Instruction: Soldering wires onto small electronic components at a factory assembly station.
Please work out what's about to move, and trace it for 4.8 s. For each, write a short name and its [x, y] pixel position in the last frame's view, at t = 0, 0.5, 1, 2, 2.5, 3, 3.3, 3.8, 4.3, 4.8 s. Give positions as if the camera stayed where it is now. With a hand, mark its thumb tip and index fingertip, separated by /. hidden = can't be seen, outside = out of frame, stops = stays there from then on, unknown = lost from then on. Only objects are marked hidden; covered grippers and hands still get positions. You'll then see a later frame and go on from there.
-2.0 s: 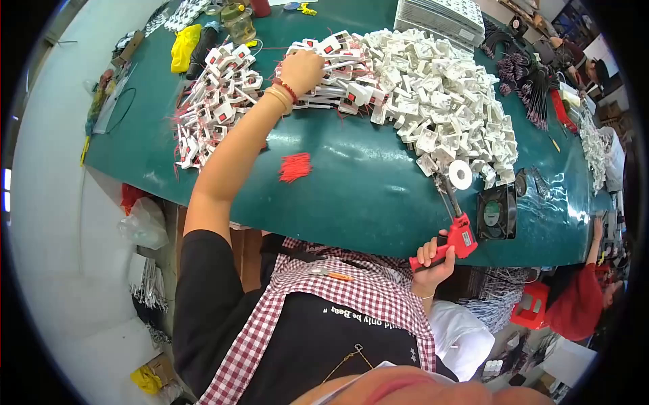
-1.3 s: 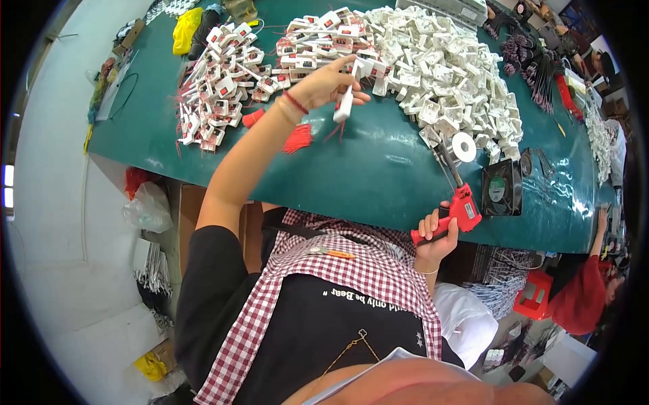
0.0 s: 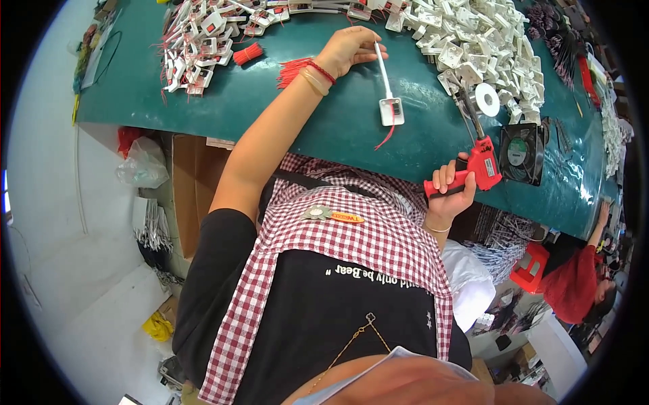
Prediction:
red soldering gun: [483, 162] [482, 161] [483, 160] [477, 176] [454, 174] [453, 173] [453, 173] [455, 172] [460, 176] [459, 169]
white switch housing with stem: [391, 109] [383, 116] [378, 122] [368, 121] [368, 118] [368, 119] [369, 119] [369, 119] [369, 121] [370, 115]
left hand: [374, 34]/[378, 38] [374, 33]/[376, 38] [385, 32]/[380, 32] [374, 111]/[373, 110] [365, 113]/[362, 111] [367, 112]/[366, 111] [368, 113]/[366, 111] [369, 112]/[367, 110] [368, 117]/[366, 115] [366, 113]/[363, 108]
right hand: [476, 172]/[461, 152] [475, 171]/[460, 151] [475, 171]/[460, 151] [466, 189]/[453, 172] [438, 192]/[431, 180] [438, 191]/[428, 187] [438, 192]/[429, 186] [440, 191]/[430, 186] [444, 195]/[434, 184] [443, 187]/[434, 176]

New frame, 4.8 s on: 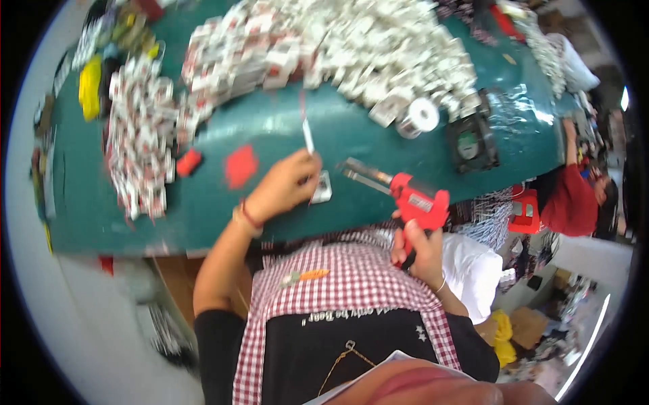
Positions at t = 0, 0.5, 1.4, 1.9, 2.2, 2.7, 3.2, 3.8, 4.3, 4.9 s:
red soldering gun: [417, 199] [426, 195] [431, 195] [446, 190] [448, 187] [442, 187] [429, 203] [417, 208] stops
left hand: [316, 181]/[312, 178] [309, 185]/[308, 181] [310, 185]/[308, 181] [323, 182]/[322, 173] [235, 147]/[232, 143] [237, 150]/[233, 148] [316, 187]/[313, 183] [319, 188]/[316, 186] stops
right hand: [409, 223]/[398, 215] [415, 213]/[405, 209] [421, 211]/[408, 204] [438, 207]/[424, 199] [443, 202]/[426, 194] [436, 202]/[419, 194] [422, 224]/[409, 214] [410, 232]/[400, 226] [414, 230]/[401, 224] [414, 230]/[403, 230]

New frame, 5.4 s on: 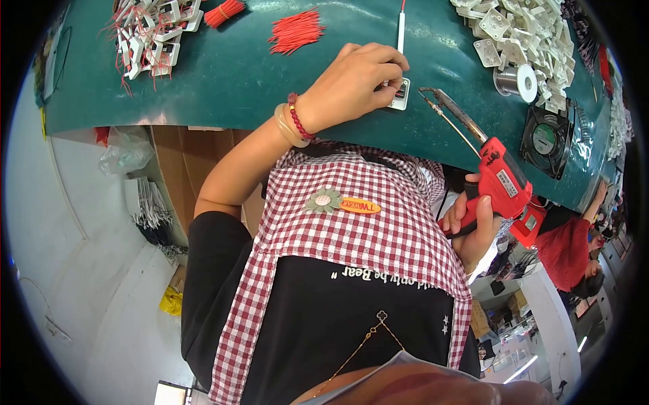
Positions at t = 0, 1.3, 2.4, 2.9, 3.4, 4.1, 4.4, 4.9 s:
red soldering gun: [501, 176] [497, 158] [495, 153] [494, 153] [492, 150] [493, 154] [496, 148] [490, 158]
white switch housing with stem: [401, 93] [399, 92] [393, 75] [116, 39] hidden hidden hidden hidden
white switch housing with stem: hidden hidden hidden hidden hidden [405, 25] [399, 78] [324, 53]
left hand: [391, 89]/[390, 86] [385, 94]/[388, 81] [370, 85]/[388, 67] [129, 30]/[103, 44] outside [405, 45]/[407, 41] [387, 80]/[404, 68] outside
right hand: [488, 194]/[473, 173] [487, 170]/[473, 143] [485, 165]/[471, 140] [485, 162]/[472, 140] [482, 161]/[470, 140] [483, 163]/[471, 141] [487, 159]/[473, 138] [480, 169]/[469, 147]

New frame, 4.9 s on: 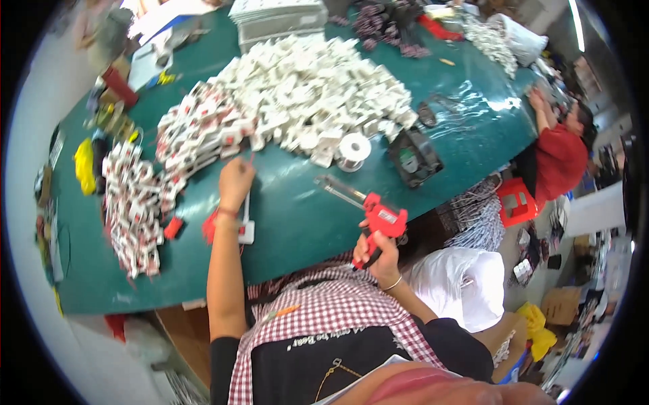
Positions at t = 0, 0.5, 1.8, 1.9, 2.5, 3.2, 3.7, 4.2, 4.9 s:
red soldering gun: [382, 216] [388, 210] [398, 208] [396, 208] [379, 222] stops
white switch housing with stem: [245, 230] [277, 229] [298, 224] [298, 225] [301, 227] stops
left hand: [251, 166]/[247, 169] [250, 163]/[251, 163] [294, 222]/[292, 221] [292, 221]/[289, 220] [291, 226]/[287, 225] stops
right hand: [379, 230]/[363, 223] [381, 227]/[368, 219] [397, 222]/[376, 215] [397, 223]/[377, 216] [376, 242]/[367, 238] [376, 243]/[370, 243] [375, 247]/[370, 244] [375, 246]/[372, 245] [378, 244]/[372, 239]

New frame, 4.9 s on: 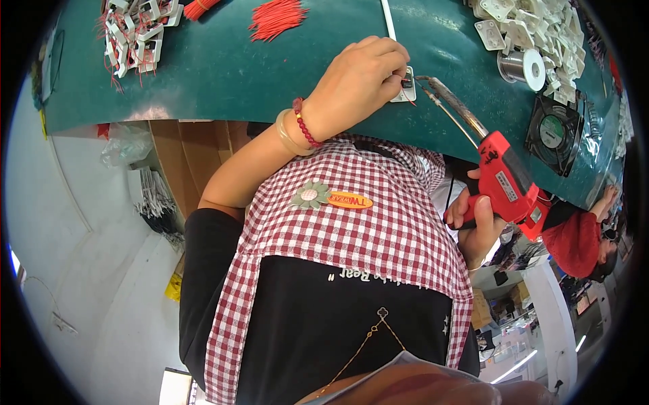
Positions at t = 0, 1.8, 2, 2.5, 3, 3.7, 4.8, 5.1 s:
red soldering gun: [504, 175] [505, 173] [509, 172] [519, 172] [523, 169] [520, 169] [501, 174] [500, 175]
right hand: [488, 193]/[476, 169] [488, 190]/[474, 167] [492, 190]/[478, 165] [503, 186]/[491, 162] [508, 182]/[496, 158] [506, 183]/[494, 159] [484, 193]/[471, 174] [483, 194]/[470, 177]

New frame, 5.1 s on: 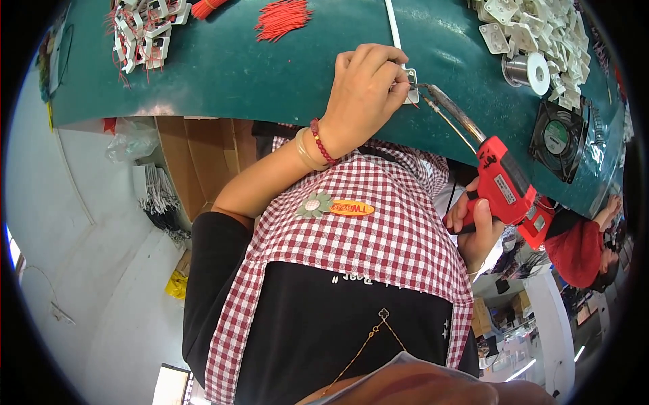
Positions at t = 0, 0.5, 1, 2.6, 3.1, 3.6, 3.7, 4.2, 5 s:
red soldering gun: [502, 179] [505, 180] [516, 185] [513, 185] [515, 173] [507, 144] stops
white switch housing with stem: [411, 86] [411, 87] [411, 87] hidden [410, 87] [405, 88] [397, 87] [384, 72] [118, 26]
short red wire: [410, 85] [410, 86] [411, 87] hidden [411, 88] [405, 91] [397, 89] hidden hidden
right hand: [484, 199]/[472, 182] [487, 200]/[476, 183] [498, 203]/[485, 180] [496, 202]/[483, 179] [502, 186]/[488, 161] [499, 157]/[481, 133] [499, 157]/[481, 133] [497, 154]/[479, 132] [497, 152]/[480, 130]

